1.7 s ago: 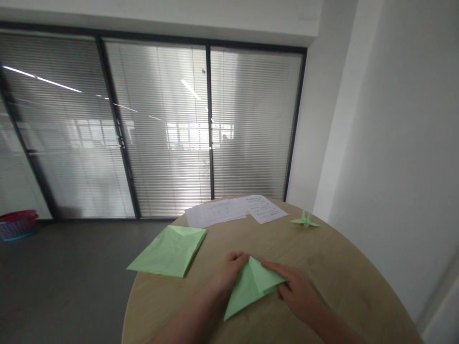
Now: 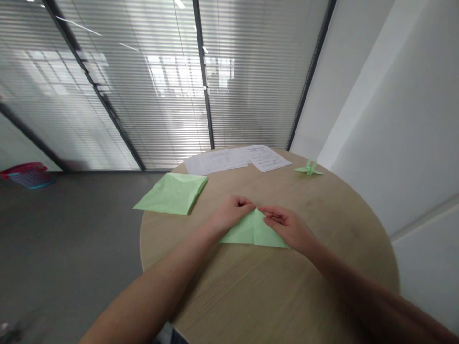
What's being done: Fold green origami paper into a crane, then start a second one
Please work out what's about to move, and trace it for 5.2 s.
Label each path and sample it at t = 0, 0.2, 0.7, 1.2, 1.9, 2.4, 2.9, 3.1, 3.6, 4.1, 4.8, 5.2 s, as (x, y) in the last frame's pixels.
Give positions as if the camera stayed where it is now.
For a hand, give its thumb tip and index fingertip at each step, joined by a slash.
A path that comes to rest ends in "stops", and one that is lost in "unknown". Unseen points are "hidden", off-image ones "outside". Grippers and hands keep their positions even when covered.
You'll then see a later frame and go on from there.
green origami paper sheet: (255, 230) (255, 230) (256, 230) (253, 229) (252, 228) (244, 215) (249, 219) (253, 226) (254, 229) (255, 226) (261, 234) (265, 231)
left hand: (257, 206)/(255, 214) (257, 205)/(255, 214) (258, 208)/(255, 214) (256, 207)/(254, 214) (258, 209)/(253, 218) (247, 195)/(242, 201) (249, 199)/(246, 206) (255, 205)/(252, 210) (255, 206)/(253, 211) (255, 207)/(252, 213) (260, 214)/(258, 219) (261, 215)/(258, 221)
right hand: (263, 220)/(257, 212) (263, 219)/(258, 211) (264, 219)/(258, 212) (260, 222)/(258, 214) (260, 221)/(258, 223) (270, 216)/(274, 224) (270, 208)/(267, 212) (263, 217)/(264, 221) (262, 217)/(262, 222) (262, 213)/(261, 216) (263, 213)/(263, 215) (268, 211)/(267, 213)

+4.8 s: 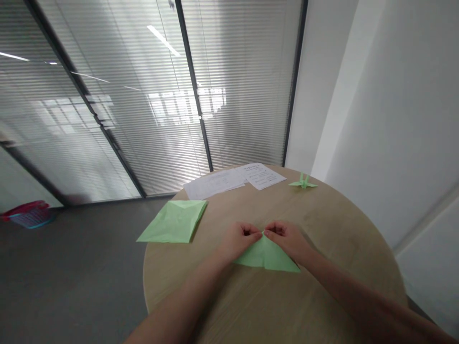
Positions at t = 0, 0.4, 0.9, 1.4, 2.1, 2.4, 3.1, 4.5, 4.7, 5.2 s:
green origami paper sheet: (264, 255) (268, 251) (280, 231) (276, 239) (262, 240) (258, 251) (246, 230) (258, 231) (258, 231) (260, 234)
left hand: (261, 234)/(260, 240) (262, 235)/(261, 242) (244, 227)/(243, 233) (255, 226)/(254, 235) (257, 228)/(255, 238) (258, 228)/(253, 239) (242, 213)/(240, 222) (246, 214)/(245, 216) (247, 216)/(246, 220) (251, 218)/(248, 224)
right hand: (264, 233)/(264, 235) (269, 230)/(268, 233) (284, 212)/(284, 214) (277, 217)/(276, 220) (269, 229)/(268, 233) (266, 236)/(266, 242) (277, 225)/(279, 229) (264, 226)/(263, 233) stops

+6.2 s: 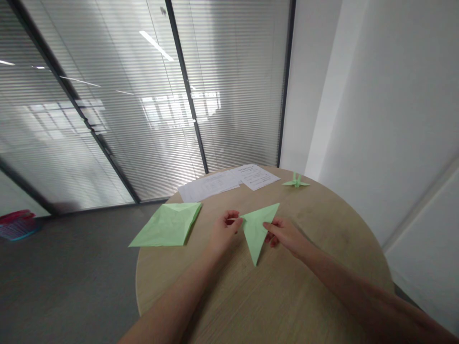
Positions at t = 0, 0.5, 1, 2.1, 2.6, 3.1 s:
green origami paper sheet: (257, 228) (259, 225) (257, 233) (248, 226) stops
left hand: (241, 219)/(239, 216) (259, 235)/(252, 217) (256, 233)/(258, 216) (244, 227)/(251, 225) (245, 230)/(249, 221) (243, 225)/(248, 228)
right hand: (261, 224)/(261, 231) (263, 222)/(259, 215) (262, 223)/(259, 209) (262, 220)/(256, 217) stops

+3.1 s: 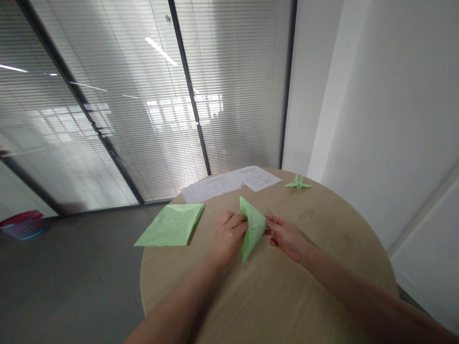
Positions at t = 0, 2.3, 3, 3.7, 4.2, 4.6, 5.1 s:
green origami paper sheet: (252, 227) (261, 231) (261, 235) (263, 235) (262, 238) (257, 233) (255, 242)
left hand: (245, 226)/(250, 229) (251, 242)/(254, 247) (250, 224)/(252, 236) (253, 224)/(256, 228) (249, 221)/(249, 234) (246, 221)/(246, 231) (249, 226)/(245, 236)
right hand: (264, 220)/(260, 221) (268, 218)/(262, 215) (268, 218)/(265, 213) (268, 219)/(266, 219) (264, 224)/(259, 227) (263, 225)/(261, 232) (260, 233)/(262, 239)

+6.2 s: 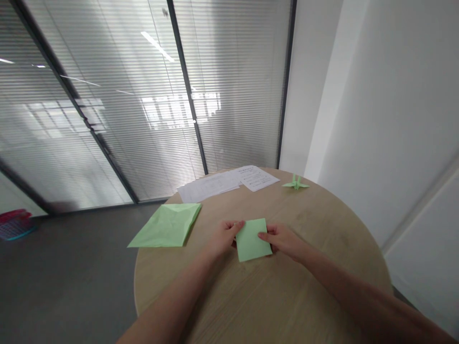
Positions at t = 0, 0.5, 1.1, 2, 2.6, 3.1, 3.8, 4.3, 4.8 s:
green origami paper sheet: (253, 240) (253, 235) (248, 227) (256, 237) (254, 238) (254, 239) (255, 242) stops
left hand: (246, 221)/(244, 236) (241, 216)/(244, 231) (235, 213)/(238, 224) (247, 224)/(248, 218) (246, 223)/(249, 220) (246, 223)/(250, 221) (248, 223)/(250, 223) stops
right hand: (256, 234)/(254, 238) (258, 233)/(255, 232) (260, 234)/(258, 228) (265, 227)/(260, 210) (266, 229)/(258, 215) (266, 229)/(258, 214) (259, 236)/(253, 231) (260, 237)/(255, 233) (261, 238)/(256, 234)

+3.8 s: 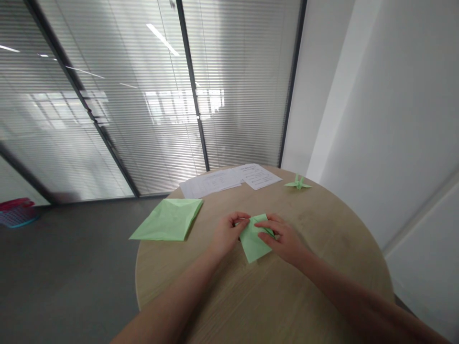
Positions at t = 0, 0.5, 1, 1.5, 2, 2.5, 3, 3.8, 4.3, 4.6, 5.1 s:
green origami paper sheet: (256, 239) (258, 240) (259, 241) (259, 239) (252, 230) (249, 229) (248, 226) (248, 230) (251, 237) (255, 240) (257, 245)
left hand: (250, 221)/(251, 220) (251, 222)/(252, 222) (251, 222)/(253, 222) (257, 226)/(254, 230) (248, 220)/(247, 225) (245, 219)/(245, 222) (242, 216)/(243, 217) (247, 218)/(248, 223) (249, 222)/(246, 225) (252, 226)/(249, 232) (255, 232)/(254, 237)
right hand: (260, 234)/(254, 228) (262, 234)/(257, 230) (262, 235)/(257, 231) (263, 232)/(258, 230) (260, 229)/(257, 233) (261, 237)/(254, 233) (263, 227)/(262, 234) (258, 236)/(264, 242) (257, 237)/(258, 240) (258, 233)/(255, 234) (257, 235)/(254, 238)

